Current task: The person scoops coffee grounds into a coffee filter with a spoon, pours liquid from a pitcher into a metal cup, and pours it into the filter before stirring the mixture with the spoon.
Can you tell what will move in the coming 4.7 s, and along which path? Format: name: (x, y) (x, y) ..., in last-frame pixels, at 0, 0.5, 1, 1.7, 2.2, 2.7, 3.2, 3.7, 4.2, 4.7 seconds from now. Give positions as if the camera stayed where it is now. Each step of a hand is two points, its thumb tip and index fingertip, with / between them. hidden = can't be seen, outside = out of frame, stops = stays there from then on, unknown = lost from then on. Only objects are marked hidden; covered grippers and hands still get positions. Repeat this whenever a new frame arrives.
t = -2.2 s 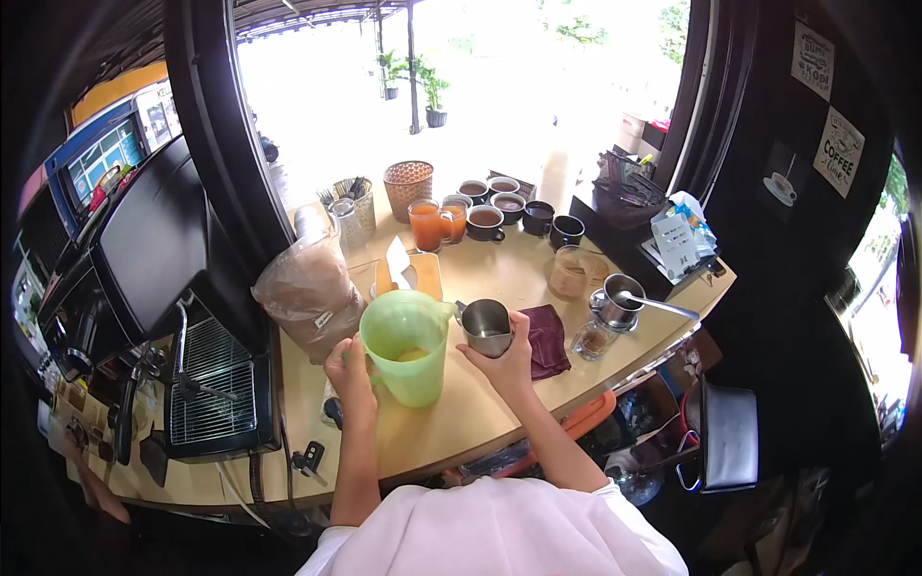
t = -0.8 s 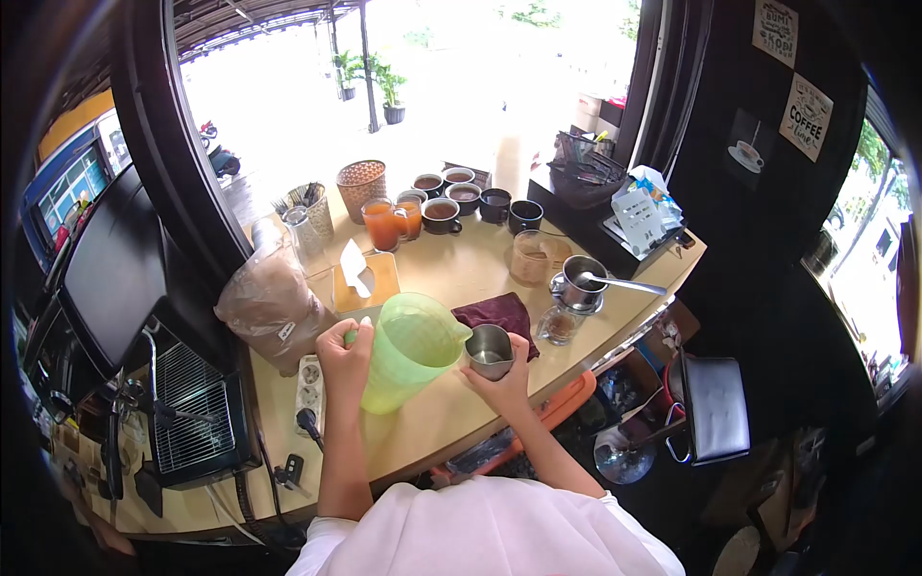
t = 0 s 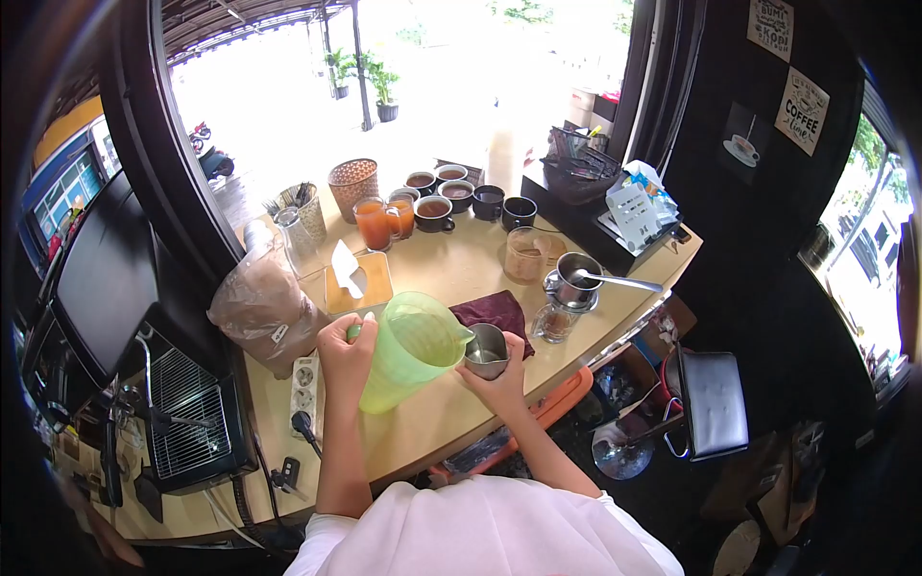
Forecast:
left hand: (369, 317)/(364, 343) (375, 313)/(369, 340) (378, 313)/(372, 337) (382, 312)/(373, 337) (384, 311)/(378, 334) stops

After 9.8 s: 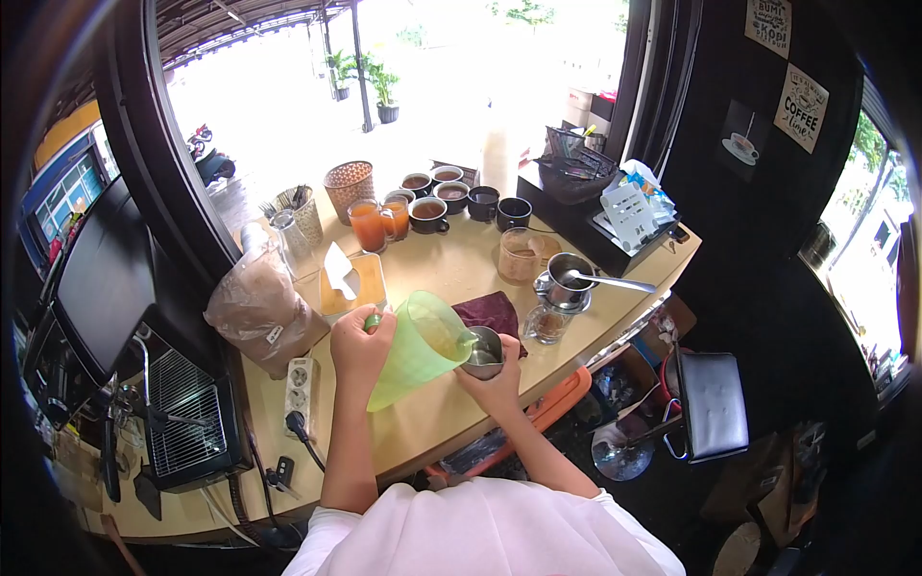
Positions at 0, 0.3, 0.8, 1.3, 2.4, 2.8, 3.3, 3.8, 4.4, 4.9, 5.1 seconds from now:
green plastic pitcher: (416, 348) (403, 350) (372, 356) (348, 361) (339, 363) stops
small steel jug cup: (484, 353) (478, 351) (449, 349) (432, 357) (433, 356) (440, 317) (450, 271) stops
metal spoon: (612, 281) (612, 281) (612, 281) (612, 281) (612, 281) (612, 281) (612, 281) (612, 281) (612, 281) (612, 267) (614, 262)
left hand: (389, 311)/(376, 333) (372, 315)/(362, 338) (322, 327)/(319, 355) (296, 343)/(299, 361) (263, 346)/(270, 349) (271, 348)/(271, 344) (277, 355)/(275, 354) (401, 371)/(388, 370) (482, 312)/(479, 312) (556, 313)/(541, 261) (556, 320)/(540, 271)
right hand: (454, 366)/(492, 338) (447, 368)/(486, 336) (418, 369)/(456, 333) (405, 378)/(442, 341) (408, 377)/(441, 343) (417, 338)/(452, 307) (430, 284)/(461, 260) (437, 293)/(469, 264) (622, 302)/(634, 291) (623, 264)/(623, 261) (631, 255)/(630, 255)

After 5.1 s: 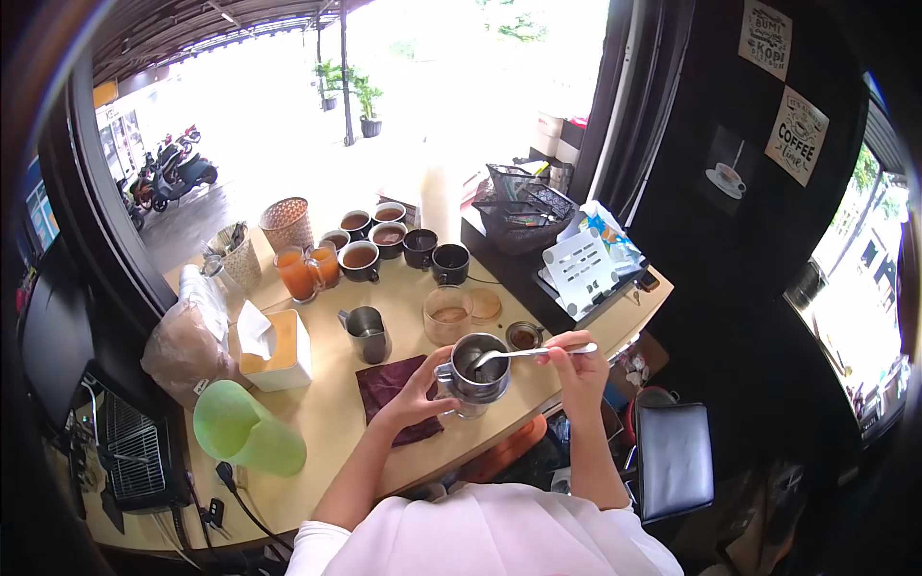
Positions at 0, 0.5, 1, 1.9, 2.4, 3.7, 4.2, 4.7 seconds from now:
metal spoon: (533, 351) (521, 282) (462, 302) (466, 302) (513, 300) (526, 335) (488, 289) (463, 300)
left hand: (463, 408)/(456, 345) (423, 383)/(441, 345) (408, 361)/(422, 337) (408, 362)/(422, 343) (408, 361)/(423, 347) (410, 362)/(422, 355) stops
right hand: (553, 346)/(554, 344) (555, 272)/(549, 271) (469, 280)/(472, 289) (476, 287)/(478, 291) (540, 298)/(537, 300) (553, 303)/(541, 319) (521, 267)/(505, 281) (475, 278)/(472, 291)

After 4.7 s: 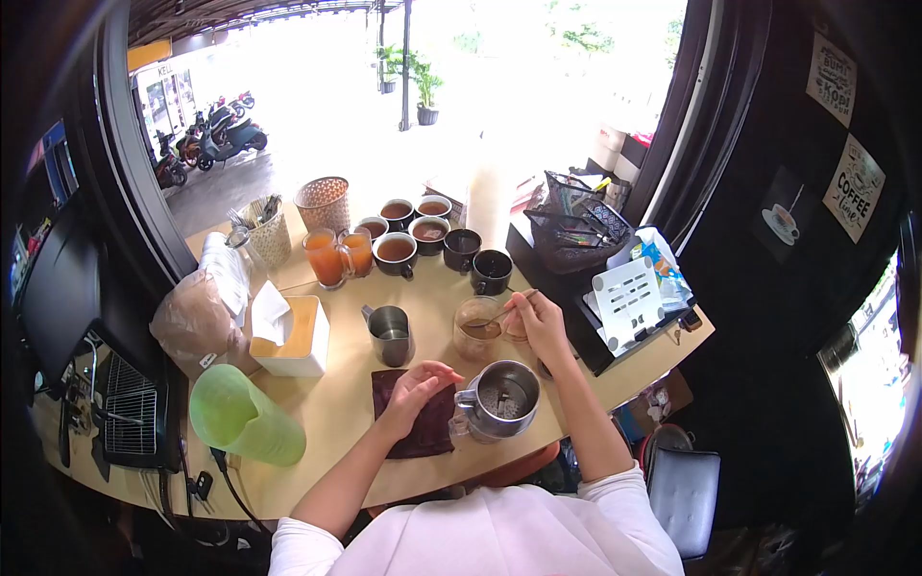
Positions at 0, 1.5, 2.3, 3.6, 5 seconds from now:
metal spoon: (500, 317) (568, 403) (563, 386) (506, 317) (557, 388)
right hand: (517, 296)/(511, 308) (629, 376)/(600, 385) (605, 354)/(577, 371) (518, 304)/(516, 312) (590, 371)/(574, 379)

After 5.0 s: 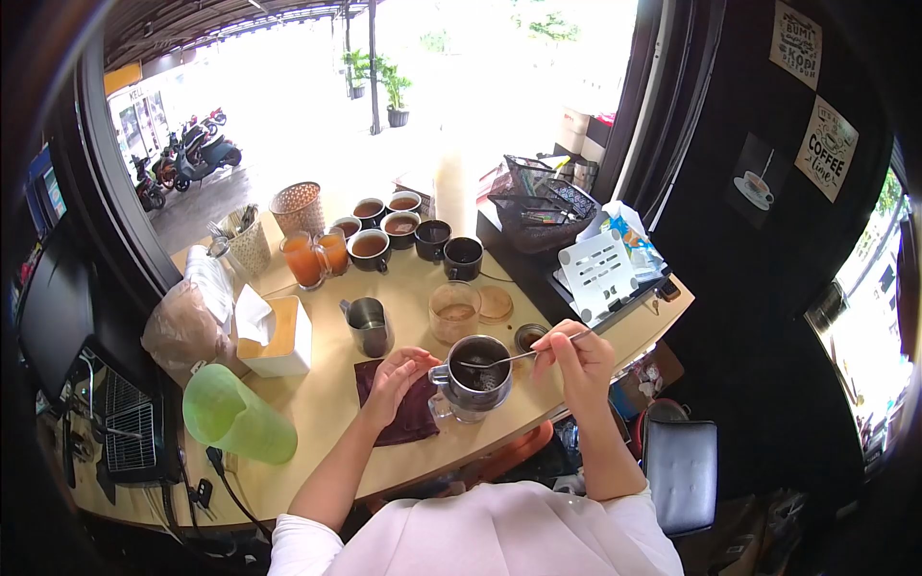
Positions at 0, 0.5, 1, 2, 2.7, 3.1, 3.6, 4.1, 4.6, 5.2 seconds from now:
small steel jug cup: (370, 327) (370, 327) (370, 327) (368, 325) (396, 309) (429, 296) (455, 292) (462, 306) (454, 305) (450, 309)
metal spoon: (524, 354) (539, 358) (540, 360) (550, 362) (538, 349) (536, 352) (533, 353) (532, 352) (536, 353) (520, 366)
right hand: (554, 334)/(540, 345) (560, 334)/(549, 343) (568, 337)/(556, 350) (583, 356)/(568, 358) (590, 330)/(562, 341) (593, 319)/(576, 335) (594, 319)/(576, 336) (592, 323)/(575, 338) (584, 339)/(567, 349) (525, 380)/(534, 369)

